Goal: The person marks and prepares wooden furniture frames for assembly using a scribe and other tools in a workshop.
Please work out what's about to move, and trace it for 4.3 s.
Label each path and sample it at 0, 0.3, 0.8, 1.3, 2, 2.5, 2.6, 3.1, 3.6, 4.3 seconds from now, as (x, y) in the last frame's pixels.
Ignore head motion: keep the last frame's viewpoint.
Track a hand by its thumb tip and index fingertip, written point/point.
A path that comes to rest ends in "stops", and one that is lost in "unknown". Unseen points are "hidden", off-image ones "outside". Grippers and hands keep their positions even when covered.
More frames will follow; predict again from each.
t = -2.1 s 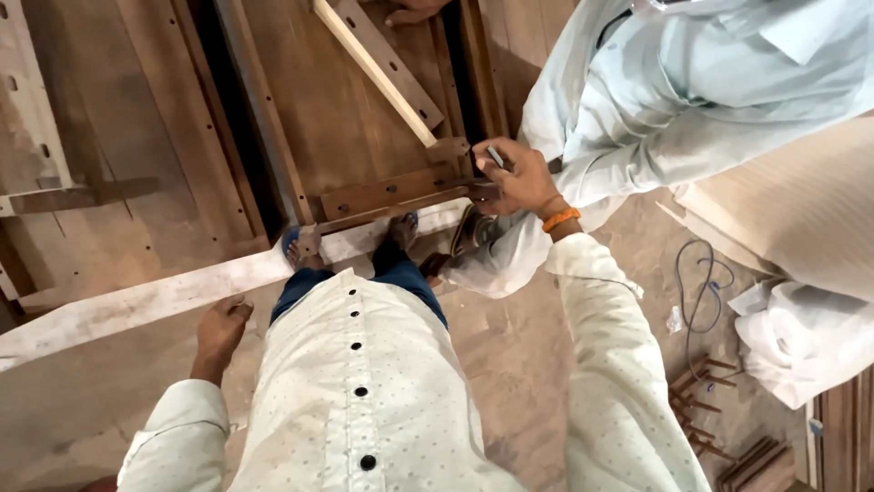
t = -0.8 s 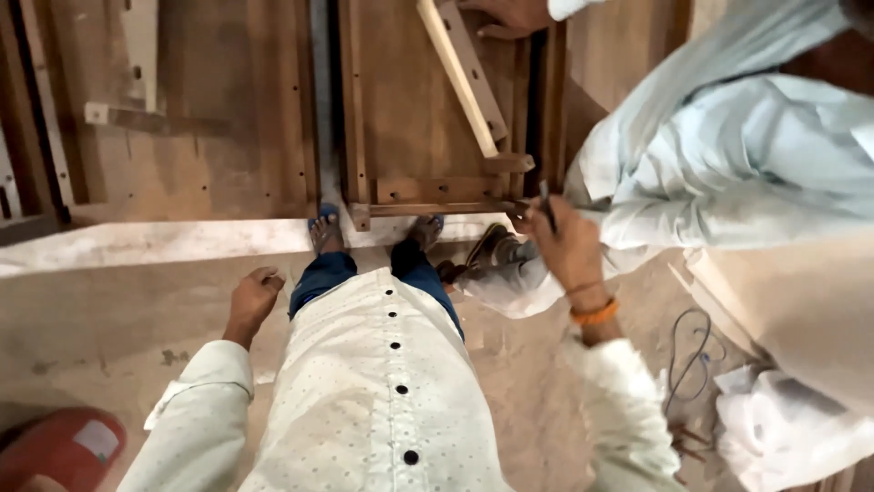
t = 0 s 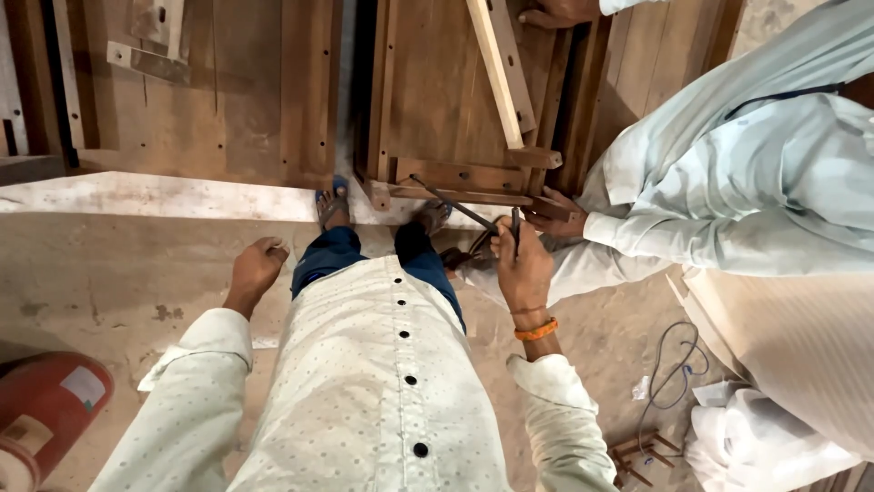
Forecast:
black metal T-handle wrench: (475, 217) (479, 214) (456, 189) (454, 182) (454, 204) (459, 205) (455, 204) (453, 195) (460, 195) (458, 206)
left hand: (285, 248)/(278, 241) (286, 248)/(278, 239) (319, 224)/(315, 213) (452, 192)/(462, 177) (460, 208)/(470, 190) (460, 206)/(469, 192) (462, 206)/(468, 191) (449, 194)/(460, 182) (469, 200)/(469, 190) (462, 206)/(468, 193)
right hand: (504, 229)/(503, 225) (506, 222)/(508, 219) (467, 191)/(473, 170) (466, 196)/(472, 154) (463, 226)/(444, 202) (486, 208)/(473, 172) (476, 225)/(459, 193) (466, 213)/(451, 189) (463, 191)/(473, 167) (459, 224)/(481, 202)

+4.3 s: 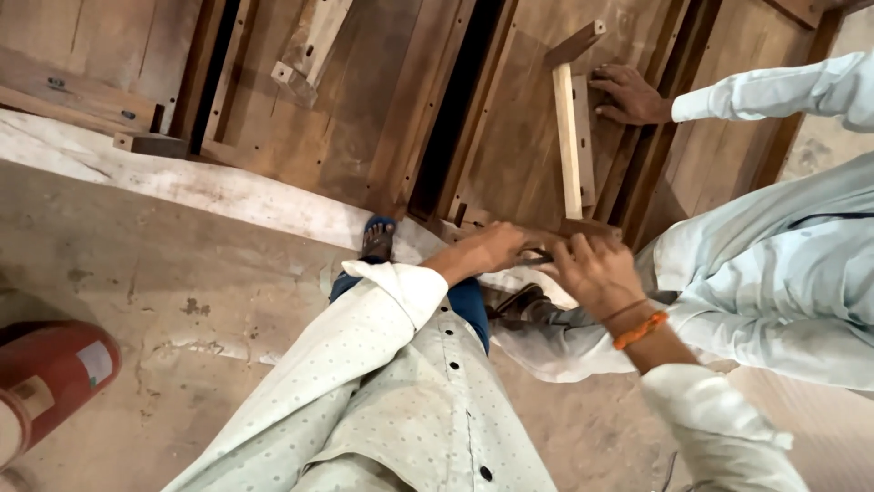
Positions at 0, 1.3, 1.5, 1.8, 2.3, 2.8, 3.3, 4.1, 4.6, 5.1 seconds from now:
black metal T-handle wrench: (533, 254) (532, 246) (529, 249) (524, 239) (518, 226) (538, 236) (527, 257) (517, 247) (513, 229) (501, 221)
left hand: (532, 256)/(538, 246) (526, 248)/(533, 236) (524, 252)/(535, 239) (524, 248)/(534, 238) (513, 240)/(511, 241) (520, 247)/(536, 241) (509, 255)/(527, 243) (512, 259)/(522, 240) (505, 248)/(512, 247) (497, 239)/(498, 241)
right hand: (538, 268)/(561, 252) (553, 261)/(545, 226) (543, 268)/(549, 232) (533, 247)/(563, 246) (517, 227)/(518, 191) (552, 224)/(567, 207) (546, 291)/(545, 250) (516, 261)/(539, 250) (523, 237)/(540, 237) (513, 233)/(519, 193)

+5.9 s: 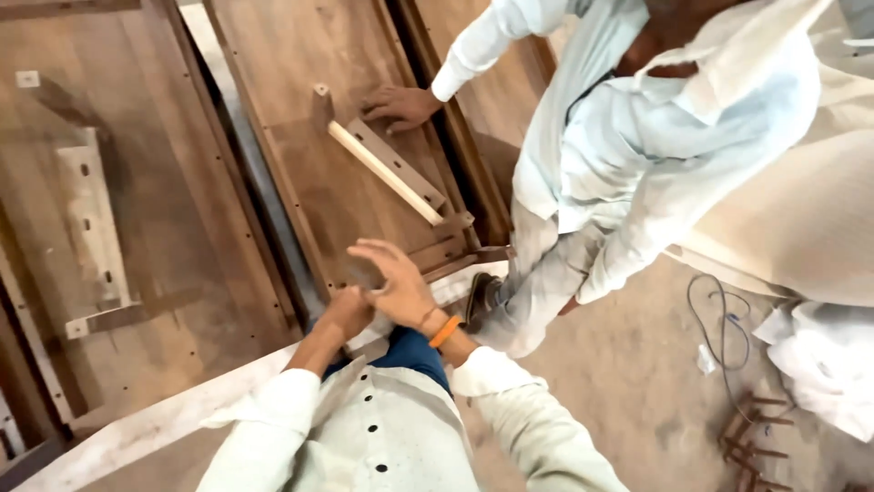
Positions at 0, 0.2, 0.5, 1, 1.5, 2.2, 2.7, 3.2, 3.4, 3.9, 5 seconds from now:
black metal T-handle wrench: (363, 290) (377, 293) (384, 301) (413, 288) (409, 283) outside outside outside outside outside outside
left hand: (369, 306)/(371, 306) (381, 303)/(393, 295) (380, 298)/(391, 295) (414, 295)/(412, 277) (414, 283)/(409, 268) outside outside outside outside outside outside
right hand: (358, 289)/(351, 249) (396, 270)/(399, 248) (483, 300)/(475, 293) (399, 140)/(376, 125) (390, 129)/(364, 113) (400, 330)/(397, 328) (126, 457)/(126, 433) (113, 429)/(120, 418) (100, 435)/(100, 423) (103, 434)/(107, 425) (96, 437)/(104, 421)

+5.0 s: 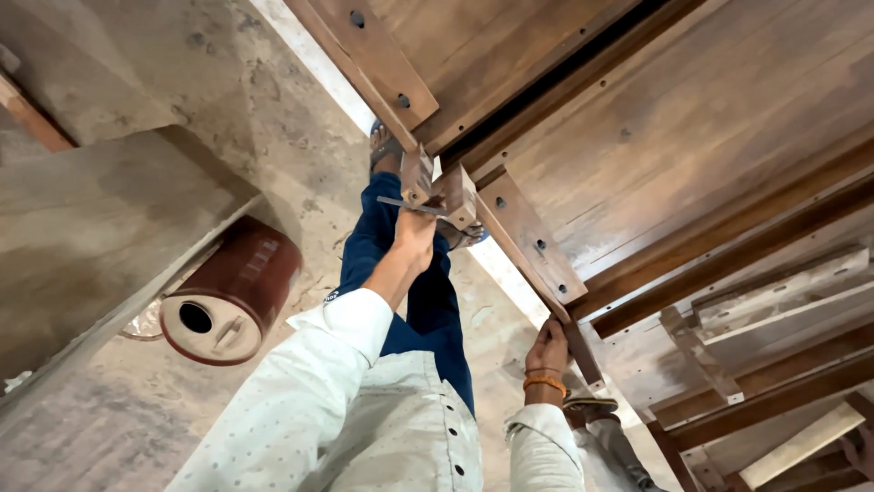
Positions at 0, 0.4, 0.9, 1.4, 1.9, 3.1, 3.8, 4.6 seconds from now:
black metal T-handle wrench: (426, 213) (425, 213) (427, 210) (429, 216) (439, 218) (519, 390) (567, 481) (626, 439)
left hand: (437, 208)/(433, 195) (434, 203)/(430, 190) (421, 189)/(425, 171) (431, 200)/(426, 180) (442, 193)/(439, 171) (501, 383)/(539, 365) (542, 445)/(558, 435) (522, 249)/(518, 250)
right hand: (554, 321)/(562, 314) (553, 321)/(562, 316) (547, 319)/(556, 311) (544, 324)/(552, 317) (553, 322)/(563, 318) (536, 438)/(558, 408) outside outside/(631, 484)

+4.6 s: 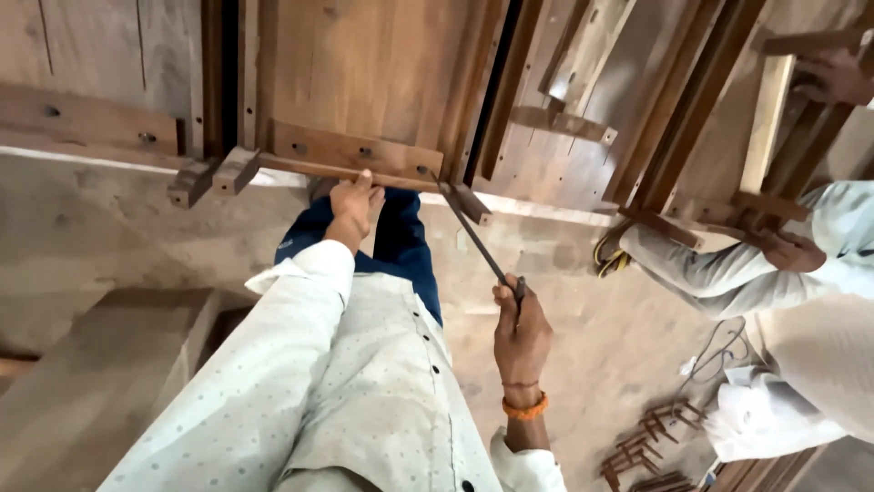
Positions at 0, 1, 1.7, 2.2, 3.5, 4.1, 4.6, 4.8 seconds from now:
black metal T-handle wrench: (481, 247) (447, 223) (448, 235) (449, 208) (443, 203) (439, 191) (444, 191) (437, 188)
right hand: (509, 288)/(512, 277) (480, 281)/(473, 263) (485, 301)/(470, 272) (473, 251)/(476, 211) (490, 244)/(490, 200) (463, 223)/(471, 173) (493, 220)/(485, 199) (491, 216)/(469, 192)

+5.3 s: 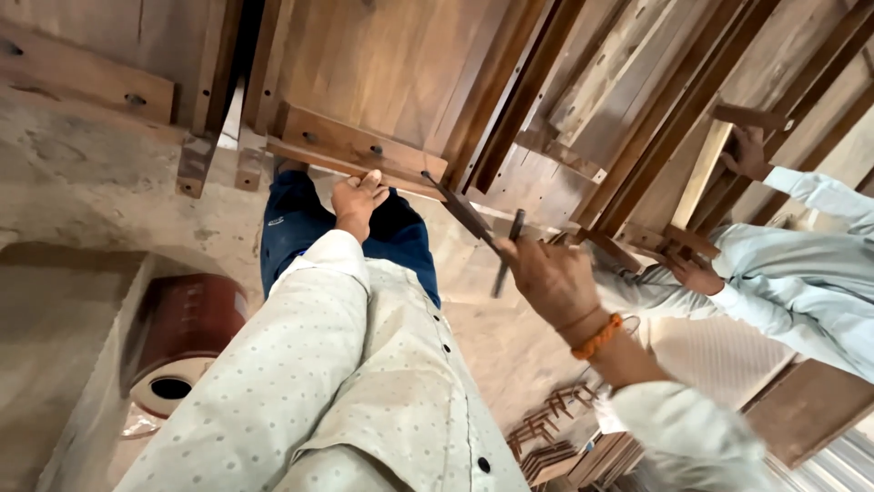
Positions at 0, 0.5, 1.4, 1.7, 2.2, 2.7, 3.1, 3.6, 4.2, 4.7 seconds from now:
right hand: (501, 260)/(522, 262) (532, 263)/(529, 237) (523, 247)/(550, 227) (536, 263)/(528, 231) (514, 266)/(528, 248) (526, 257)/(529, 225) (527, 254)/(517, 230) (524, 259)/(520, 239) (511, 259)/(532, 217) (525, 252)/(506, 223)

